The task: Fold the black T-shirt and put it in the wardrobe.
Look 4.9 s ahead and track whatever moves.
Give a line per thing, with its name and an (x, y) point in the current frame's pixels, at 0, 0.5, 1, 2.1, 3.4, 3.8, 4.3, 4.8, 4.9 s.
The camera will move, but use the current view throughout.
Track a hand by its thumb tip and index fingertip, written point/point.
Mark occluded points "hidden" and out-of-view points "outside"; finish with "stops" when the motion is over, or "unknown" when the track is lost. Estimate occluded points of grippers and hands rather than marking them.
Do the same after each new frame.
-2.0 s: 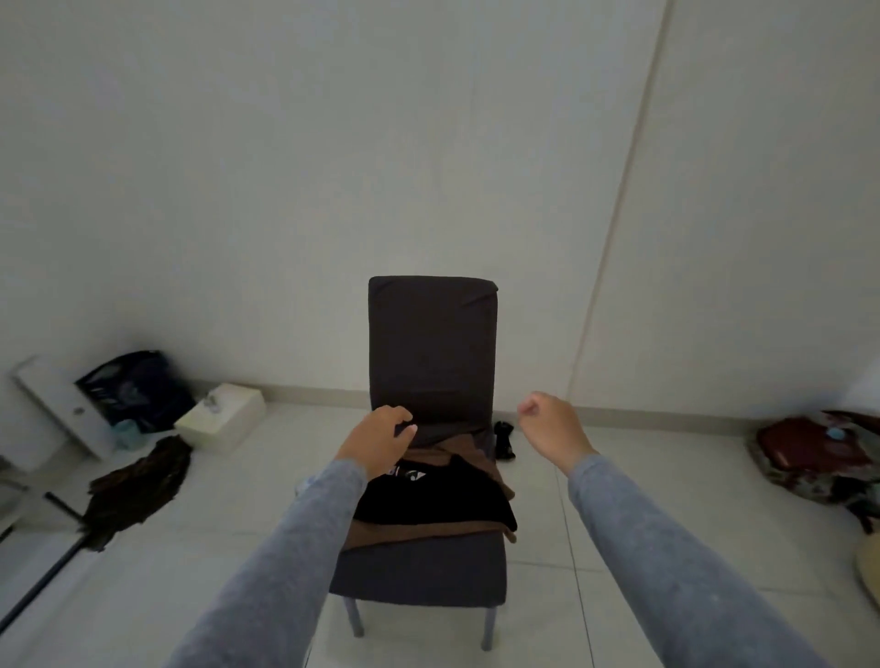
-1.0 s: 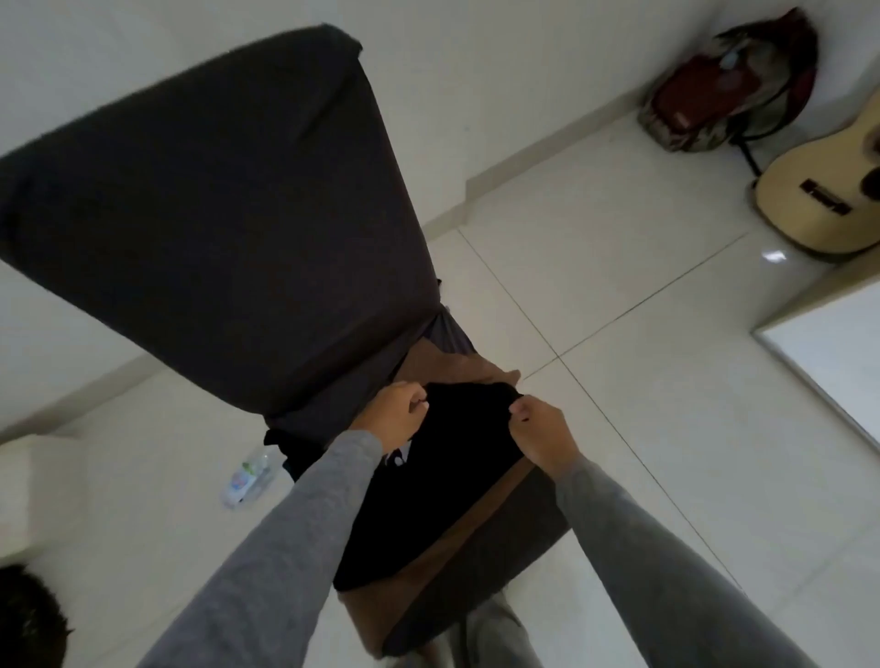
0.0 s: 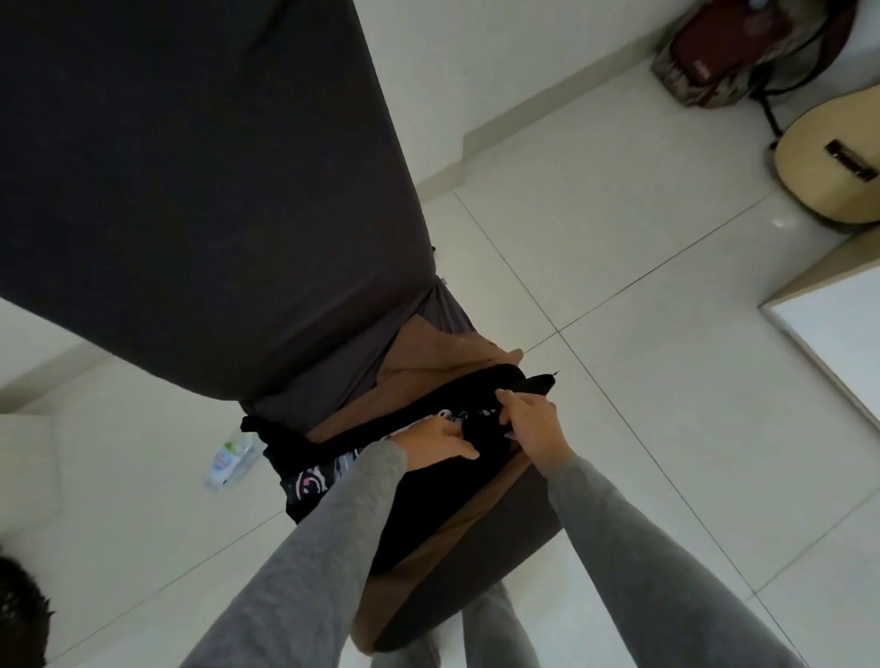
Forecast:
black T-shirt with cat print: (426, 475) (339, 486) outside hidden outside outside outside outside outside
left hand: (477, 448)/(473, 444) (340, 441)/(322, 398) unknown
right hand: (496, 397)/(501, 420) (354, 398)/(322, 389) unknown

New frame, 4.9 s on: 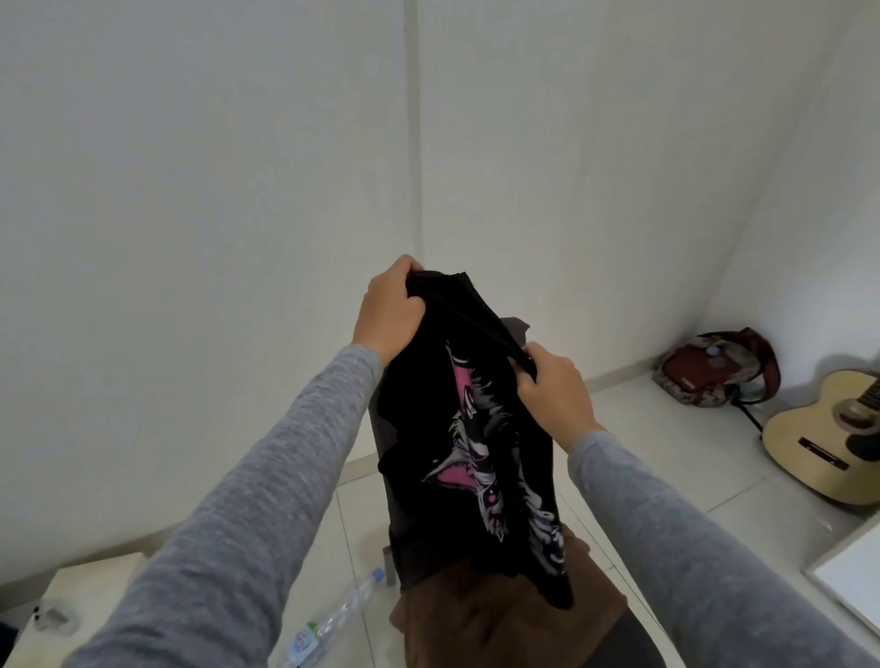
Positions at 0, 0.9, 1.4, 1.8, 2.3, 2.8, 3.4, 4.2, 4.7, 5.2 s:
black T-shirt with cat print: (470, 434) (551, 431) (538, 460) (475, 453) (466, 502) (494, 508) outside outside outside (562, 593)
left hand: (407, 301)/(426, 286) (544, 451)/(538, 434) (518, 350)/(525, 352) (499, 341)/(491, 332) (356, 390)/(364, 393) (360, 366)/(373, 362) outside outside outside (417, 530)/(418, 532)
right hand: (518, 366)/(521, 374) (591, 292)/(576, 280) (627, 344)/(661, 299) (543, 385)/(545, 377) (538, 390)/(535, 374) (618, 394)/(612, 397) outside outside (750, 537)/(765, 556) (615, 449)/(613, 459)

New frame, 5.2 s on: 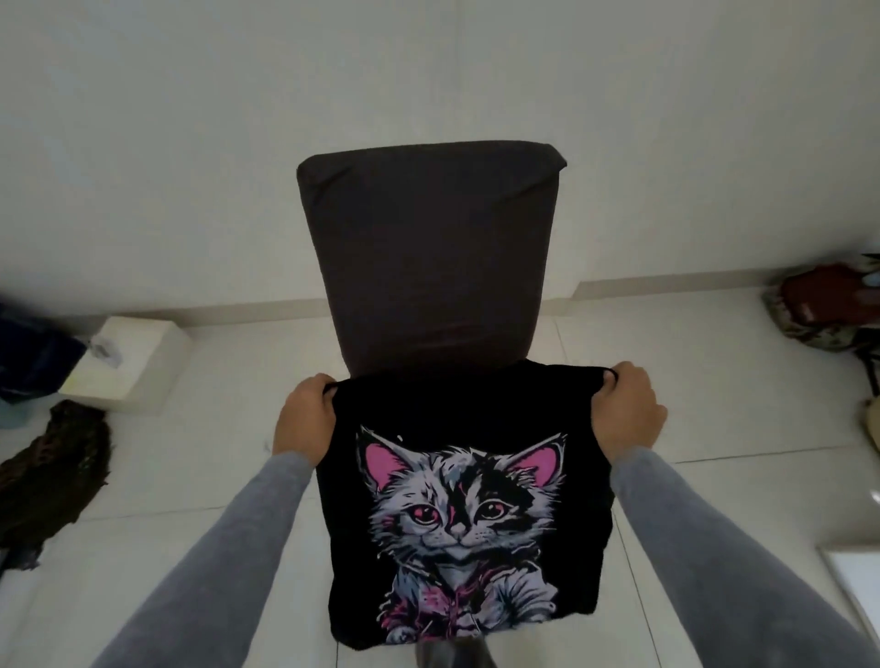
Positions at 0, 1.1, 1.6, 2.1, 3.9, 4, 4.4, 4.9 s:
black T-shirt with cat print: (465, 510) (447, 474) (445, 494) (446, 494) (477, 492) (480, 493) (478, 485) (480, 479)
left hand: (326, 390)/(332, 391) (366, 398)/(372, 389) (345, 432)/(347, 420) (345, 411)/(346, 412) (438, 377)/(438, 380) (456, 376)/(459, 386) (407, 418)/(417, 391) (440, 406)/(440, 398)
right hand: (621, 374)/(612, 385) (433, 486)/(461, 483) (374, 599)/(386, 613) (351, 617)/(347, 611) unknown

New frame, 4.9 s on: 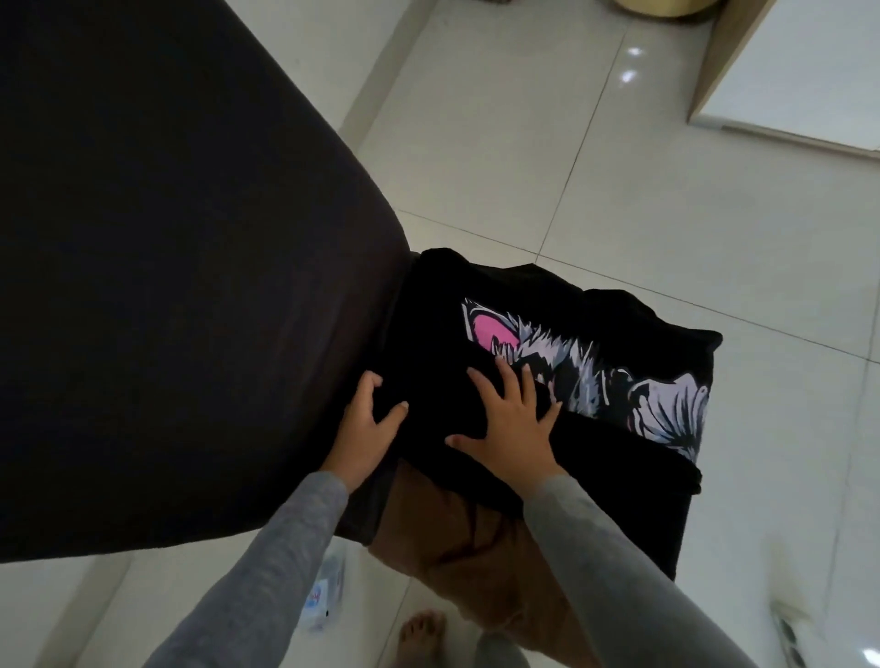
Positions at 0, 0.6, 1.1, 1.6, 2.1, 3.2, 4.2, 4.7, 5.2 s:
black T-shirt with cat print: (536, 399) (523, 397) (526, 400) (538, 400) (543, 406) (576, 411) (547, 398) (555, 404) (545, 421)
left hand: (407, 400)/(395, 393) (376, 404)/(371, 396) (450, 336)/(474, 286) (463, 382)/(464, 364) (473, 392)/(476, 365) (609, 298)/(621, 302) (515, 274)/(502, 273) (522, 300)/(484, 285) (461, 359)/(441, 355)
right hand: (452, 433)/(468, 370) (551, 332)/(552, 331) (530, 347)/(546, 328) (539, 383)/(524, 370) (631, 447)/(621, 425) (671, 323)/(665, 312) (720, 391)/(715, 385) (768, 390)/(757, 409) (768, 447)/(762, 453)

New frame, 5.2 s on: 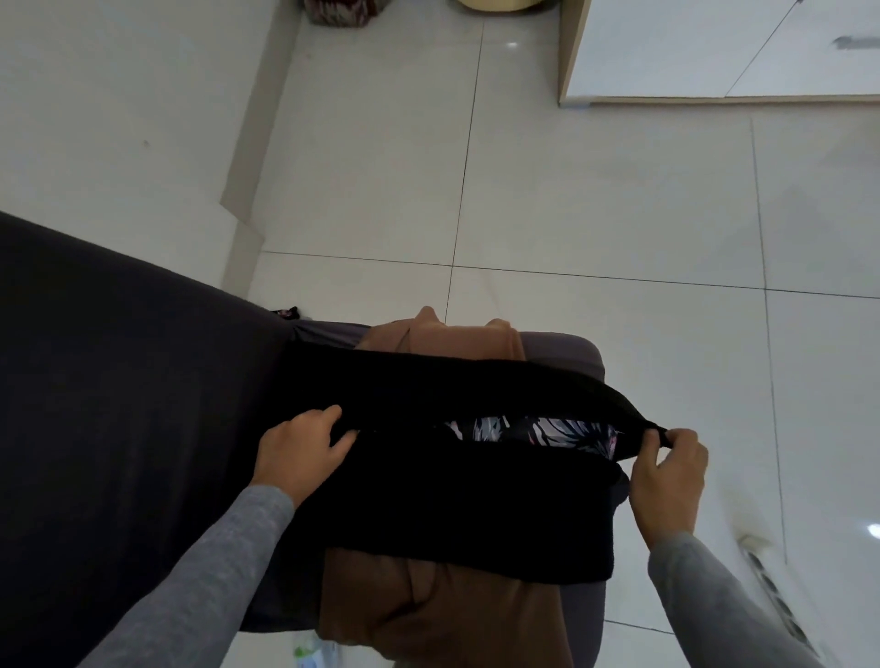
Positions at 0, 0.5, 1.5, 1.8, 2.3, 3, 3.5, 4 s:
black T-shirt with cat print: (451, 461) (451, 473) (418, 475) (420, 477) (421, 476) (422, 462) (436, 462) (440, 468)
left hand: (357, 423)/(339, 422) (341, 481)/(313, 475) (302, 533)/(325, 504) (313, 534)/(316, 523) (286, 431)/(287, 439) (278, 414)/(284, 416) (354, 417)/(347, 381) (356, 407)/(340, 372)
right hand: (654, 430)/(653, 435) (632, 493)/(644, 491) (330, 533)/(339, 494) (347, 531)/(336, 512) (377, 461)/(376, 452) (404, 404)/(404, 398) (404, 433)/(417, 394) (494, 441)/(519, 405)

